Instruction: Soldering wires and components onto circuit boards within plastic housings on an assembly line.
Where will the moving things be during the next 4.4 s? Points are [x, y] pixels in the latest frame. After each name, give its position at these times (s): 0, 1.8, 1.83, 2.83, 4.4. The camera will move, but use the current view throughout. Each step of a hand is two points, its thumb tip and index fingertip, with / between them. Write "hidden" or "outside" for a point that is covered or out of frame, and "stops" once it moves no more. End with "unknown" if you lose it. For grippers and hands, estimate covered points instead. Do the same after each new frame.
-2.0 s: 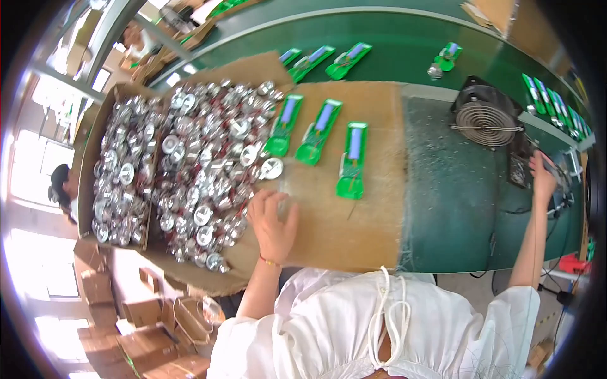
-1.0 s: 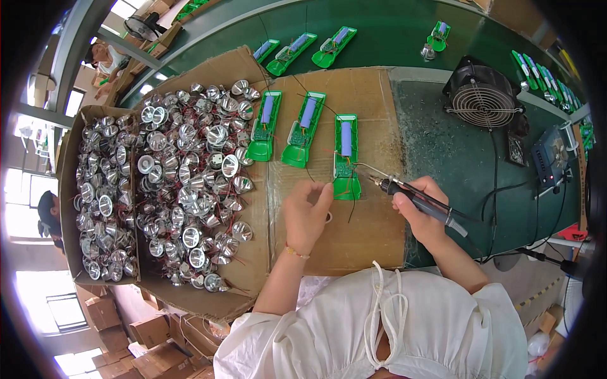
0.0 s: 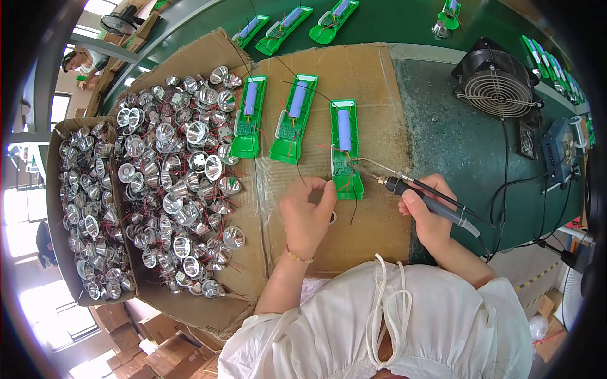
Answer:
soldering iron with solder feeder: [425, 200] [465, 204] [467, 202] [470, 196] [453, 218]
green housing with battery: [345, 150] [384, 125] [395, 113] [445, 36] [445, 36]
silver LED reflector with wires: [331, 217] [389, 195] [398, 177] [436, 46] [436, 46]
left hand: [330, 184]/[324, 187] [353, 160]/[347, 166] [362, 141]/[354, 148] [278, 158]/[237, 150] [310, 195]/[316, 191]
right hand: [407, 191]/[413, 187] [449, 193]/[454, 191] [450, 192]/[455, 190] [454, 182]/[459, 181] [442, 210]/[448, 205]

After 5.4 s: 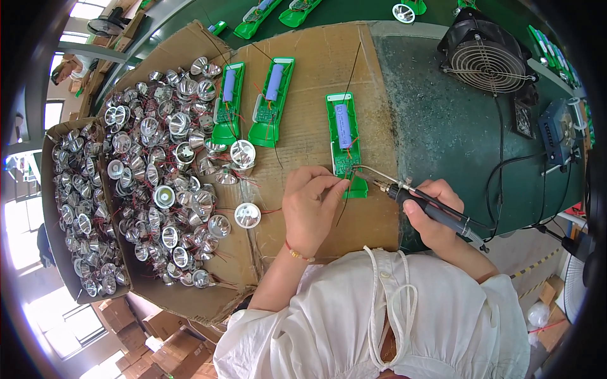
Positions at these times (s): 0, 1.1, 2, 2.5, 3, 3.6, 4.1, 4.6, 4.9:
soldering iron with solder feeder: [427, 206] [427, 202] [433, 195] [447, 188] [461, 185] [467, 178] [456, 202] [431, 207] [427, 206]
green housing with battery: [345, 145] [345, 145] [345, 145] [347, 138] outside stops
green housing with battery: [300, 11] [300, 11] [300, 11] [300, 11] [300, 11] [353, 140] stops
left hand: [344, 183]/[337, 181] [346, 177]/[337, 182] [343, 177]/[336, 184] [345, 166]/[338, 173] outside [361, 189]/[327, 175] [285, 205]/[280, 201] [341, 176]/[334, 177] [345, 173]/[337, 175]
right hand: [405, 202]/[416, 196] [408, 197]/[418, 192] [415, 191]/[422, 185] [434, 183]/[440, 178] [438, 172]/[446, 171] [454, 168]/[456, 165] [439, 191]/[444, 187] [410, 200]/[418, 193] [406, 201]/[415, 193]

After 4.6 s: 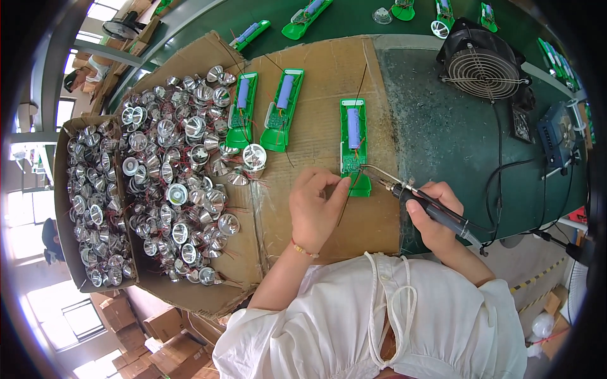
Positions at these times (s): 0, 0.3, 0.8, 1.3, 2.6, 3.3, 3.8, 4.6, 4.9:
soldering iron with solder feeder: [430, 208] [426, 207] [432, 201] [428, 196] [460, 188] [466, 190] [448, 200] [424, 212] [428, 209]
left hand: [345, 180]/[338, 180] [348, 177]/[341, 179] [348, 177]/[340, 180] [348, 177]/[341, 180] [354, 6]/outside [289, 126]/[259, 117] [287, 161]/[287, 160] [339, 183]/[334, 186] [339, 181]/[334, 185]
right hand: [409, 202]/[417, 195] [406, 203]/[414, 196] [416, 197]/[424, 194] [408, 188]/[414, 186] [443, 173]/[447, 172] [455, 175]/[457, 174] [431, 194]/[437, 190] [402, 204]/[411, 200] [408, 201]/[417, 198]

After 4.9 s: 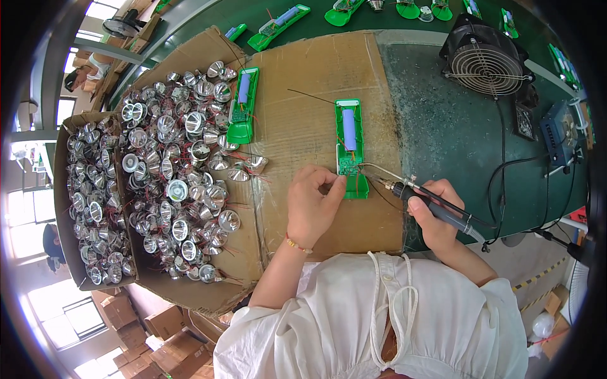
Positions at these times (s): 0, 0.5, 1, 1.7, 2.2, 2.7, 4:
soldering iron with solder feeder: [432, 206] [426, 200] [437, 196] [455, 184] [458, 190] [455, 176] [439, 198]
green housing with battery: [351, 149] [351, 149] [351, 149] [340, 65] outside [420, 4] [420, 4]
green housing with battery: [343, 10] [343, 10] [343, 10] [343, 10] [343, 10] [354, 122] outside
silver LED reflector with wires: hidden hidden hidden [337, 115] [371, 50] [391, 11] [391, 11]
left hand: [341, 177]/[336, 181] [341, 176]/[335, 183] [341, 175]/[334, 182] [322, 100]/[318, 103] [344, 14]/[339, 12] [345, 154]/[336, 152] [344, 168]/[340, 169]
right hand: [411, 197]/[420, 195] [401, 191]/[409, 189] [417, 187]/[424, 184] [434, 171]/[441, 170] [427, 180]/[438, 175] [439, 164]/[444, 164] [415, 190]/[423, 185]

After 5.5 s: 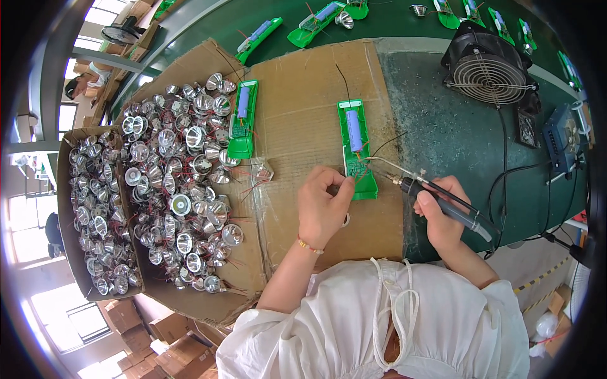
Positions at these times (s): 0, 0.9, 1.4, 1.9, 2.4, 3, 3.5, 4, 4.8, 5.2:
soldering iron with solder feeder: [439, 202] [459, 204] [459, 195] [463, 204] [472, 211] [466, 218] [461, 223] [440, 227] [438, 224] [436, 218]
green housing with battery: [316, 24] [316, 24] [354, 127] [361, 164] stops
silver LED reflector with wires: [343, 220] [378, 17] stops
silver LED reflector with wires: [263, 171] [263, 171] [263, 171] [254, 172] [321, 203] [327, 208] [331, 211] [335, 211] stops
left hand: [349, 179]/[344, 183] [326, 12]/outside [368, 170]/[340, 144] [266, 154]/[252, 168] [322, 187]/[307, 185] [332, 171]/[325, 174] [336, 179]/[331, 183] [350, 195]/[344, 195] [352, 195]/[347, 195] [354, 197]/[348, 198]
right hand: [421, 192]/[428, 189] [433, 192]/[442, 188] [443, 183]/[449, 182] [447, 188]/[452, 187] [457, 199]/[464, 194] unknown

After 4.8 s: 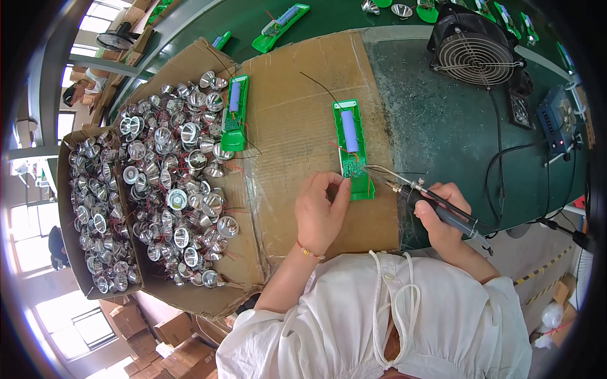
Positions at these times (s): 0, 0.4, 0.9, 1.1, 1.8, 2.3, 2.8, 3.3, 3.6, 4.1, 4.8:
soldering iron with solder feeder: [434, 208] [432, 202] [442, 199] [439, 201] [445, 198] [457, 187] [455, 186] [468, 184] [459, 187] [446, 190] [417, 184]
green housing with battery: [353, 150] [353, 150] [353, 150] [353, 150] [353, 150] [366, 71] outside stops
green housing with battery: [234, 113] [234, 113] [234, 113] [234, 113] [234, 113] [234, 113] [237, 102] [340, 136] stops
silver LED reflector with wires: [331, 194] [328, 197] [328, 196] [328, 196] [328, 196] [356, 125] [340, 3] stops
silver LED reflector with wires: hidden hidden hidden hidden hidden hidden hidden [214, 166] [208, 171] [305, 203] hidden
left hand: [345, 181]/[340, 182] [347, 183]/[342, 185] [347, 183]/[342, 184] [347, 183]/[342, 184] [346, 184]/[340, 185] [352, 97]/[345, 105] [251, 119]/[227, 98] [313, 148]/[285, 127] [220, 176]/[215, 163] [305, 175]/[304, 171] [333, 162]/[328, 168]
right hand: [419, 201]/[428, 197] [411, 192]/[418, 190] [422, 189]/[427, 186] [417, 191]/[423, 188] [424, 188]/[430, 183] [438, 173]/[443, 172] [433, 171]/[438, 170] [454, 169]/[455, 169] [445, 174]/[448, 172] [424, 183]/[433, 177] [395, 176]/[403, 173]

